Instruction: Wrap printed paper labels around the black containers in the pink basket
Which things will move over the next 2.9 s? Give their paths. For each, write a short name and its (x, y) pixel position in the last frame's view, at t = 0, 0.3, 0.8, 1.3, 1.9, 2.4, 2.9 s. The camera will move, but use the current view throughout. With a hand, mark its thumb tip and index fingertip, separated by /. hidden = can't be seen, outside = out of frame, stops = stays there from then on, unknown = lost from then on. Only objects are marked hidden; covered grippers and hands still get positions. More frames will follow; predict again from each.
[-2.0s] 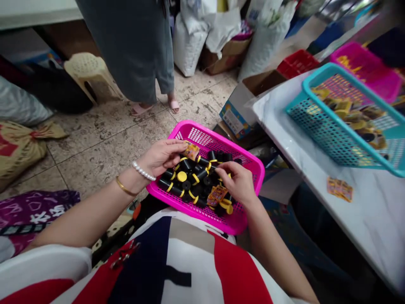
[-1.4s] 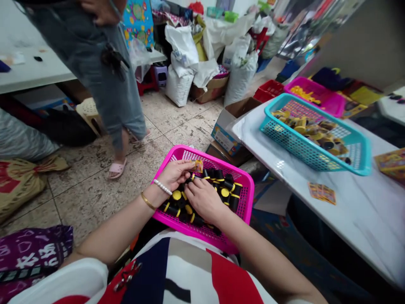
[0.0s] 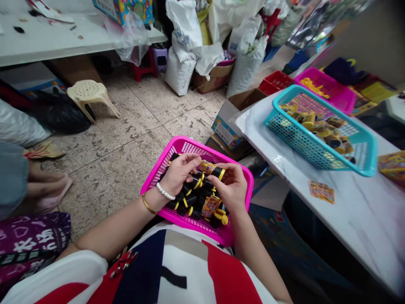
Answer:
printed paper label: (206, 167) (199, 168) (202, 165) (209, 162) (210, 175) (207, 174) (348, 107)
black container with yellow lid: (218, 173) (206, 173) (205, 166) (211, 163) (211, 176) (208, 175) (348, 107)
left hand: (204, 162)/(202, 161) (207, 172)/(206, 168) (210, 166)/(210, 164) (212, 164)/(211, 163) (213, 166)/(208, 171) (208, 167)/(206, 176) (201, 206)/(201, 201)
right hand: (209, 178)/(220, 169) (209, 180)/(209, 169) (208, 173)/(211, 165) (213, 172)/(217, 163) (212, 177)/(213, 167) (204, 182)/(206, 169) (323, 129)/(354, 110)

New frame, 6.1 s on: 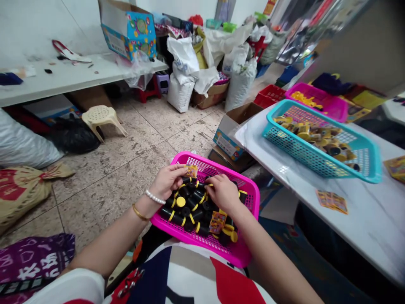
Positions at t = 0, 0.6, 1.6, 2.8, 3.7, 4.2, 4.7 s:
printed paper label: (192, 171) (195, 169) (201, 176) (199, 181) (209, 184) (210, 188) hidden
black container with yellow lid: (209, 181) (219, 178) (213, 178) (205, 184) (210, 185) (211, 189) hidden
left hand: (191, 169)/(190, 168) (192, 169)/(194, 167) (198, 172)/(197, 173) (206, 181)/(207, 176) (206, 180)/(206, 182) (209, 183)/(208, 189) (205, 180)/(204, 181)
right hand: (208, 185)/(207, 183) (217, 179)/(216, 172) (209, 182)/(211, 173) (208, 189)/(208, 181) (215, 189)/(215, 183) (209, 195)/(211, 179) unknown

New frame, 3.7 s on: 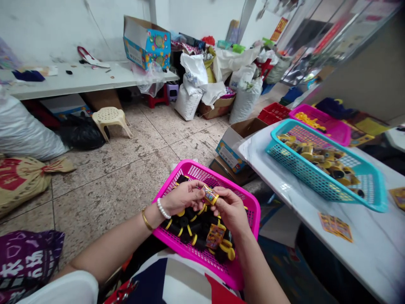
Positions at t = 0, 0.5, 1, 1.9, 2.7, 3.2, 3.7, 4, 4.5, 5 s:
printed paper label: hidden hidden (219, 235) (216, 233) (226, 214) (217, 209) (214, 198) (222, 202) (220, 204) (220, 207)
left hand: (208, 191)/(207, 192) (210, 194)/(208, 199) (206, 190)/(205, 191) (207, 192)/(204, 195) (223, 214)/(220, 212) (215, 203)/(213, 197) (210, 193)/(205, 197) (216, 200)/(212, 203) (216, 206)/(213, 208) (212, 199)/(211, 207)
right hand: (216, 200)/(216, 195) (209, 206)/(213, 189) unknown

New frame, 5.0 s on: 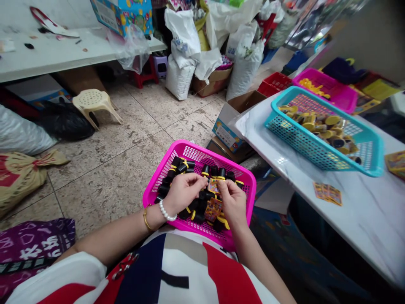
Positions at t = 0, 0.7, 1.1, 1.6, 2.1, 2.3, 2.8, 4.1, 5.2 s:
printed paper label: (213, 185) (208, 185) (190, 165) (182, 164) (195, 168) (193, 165) (194, 167) (203, 181) hidden
black container with yellow lid: hidden hidden hidden (207, 167) (211, 170) (209, 169) (210, 172) (207, 185) hidden
left hand: (207, 178)/(206, 186) (209, 184)/(206, 186) (194, 166)/(190, 169) (187, 162)/(188, 161) (197, 165)/(199, 165) (197, 165)/(198, 166) (196, 163)/(195, 166) (206, 174)/(204, 182) (204, 175)/(206, 178)
right hand: (219, 180)/(216, 189) (210, 186)/(208, 192) (205, 167)/(204, 169) (206, 172)/(203, 162) (213, 173)/(212, 164) (211, 173)/(210, 165) (208, 175)/(211, 167) (210, 187)/(211, 181) (267, 169)/(266, 164)

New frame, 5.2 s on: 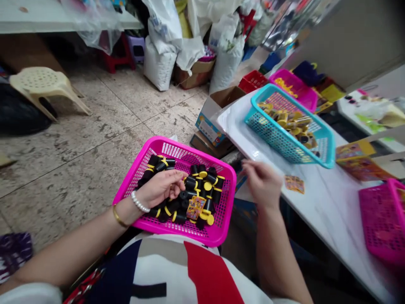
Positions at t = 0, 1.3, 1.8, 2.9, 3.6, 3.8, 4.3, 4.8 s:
printed paper label: hidden (194, 198) (194, 185) (184, 178) (187, 179) (187, 178) (183, 182) (187, 186)
black container with yellow lid: hidden hidden hidden hidden (199, 181) (197, 181) (189, 185) (190, 187)
left hand: (185, 174)/(188, 177) (194, 189)/(194, 189) (194, 184)/(188, 195) (183, 176)/(182, 176) (185, 174)/(184, 175) (185, 173)/(185, 175) (192, 189)/(191, 182) (194, 183)/(191, 185)
right hand: (247, 165)/(247, 160) (200, 194)/(198, 202) (197, 186)/(197, 194) (201, 175)/(200, 167) (199, 186)/(200, 176) (196, 186)/(199, 178) (192, 193)/(191, 179) (192, 190)/(192, 177)

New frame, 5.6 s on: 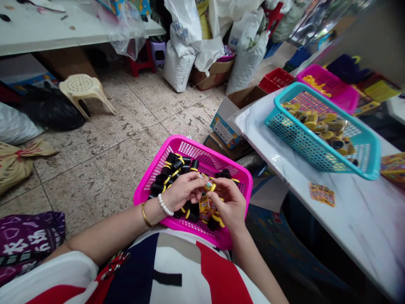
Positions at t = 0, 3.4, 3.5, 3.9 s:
printed paper label: (208, 184) hidden (234, 189) (230, 187)
black container with yellow lid: (209, 185) hidden (237, 188) (234, 188)

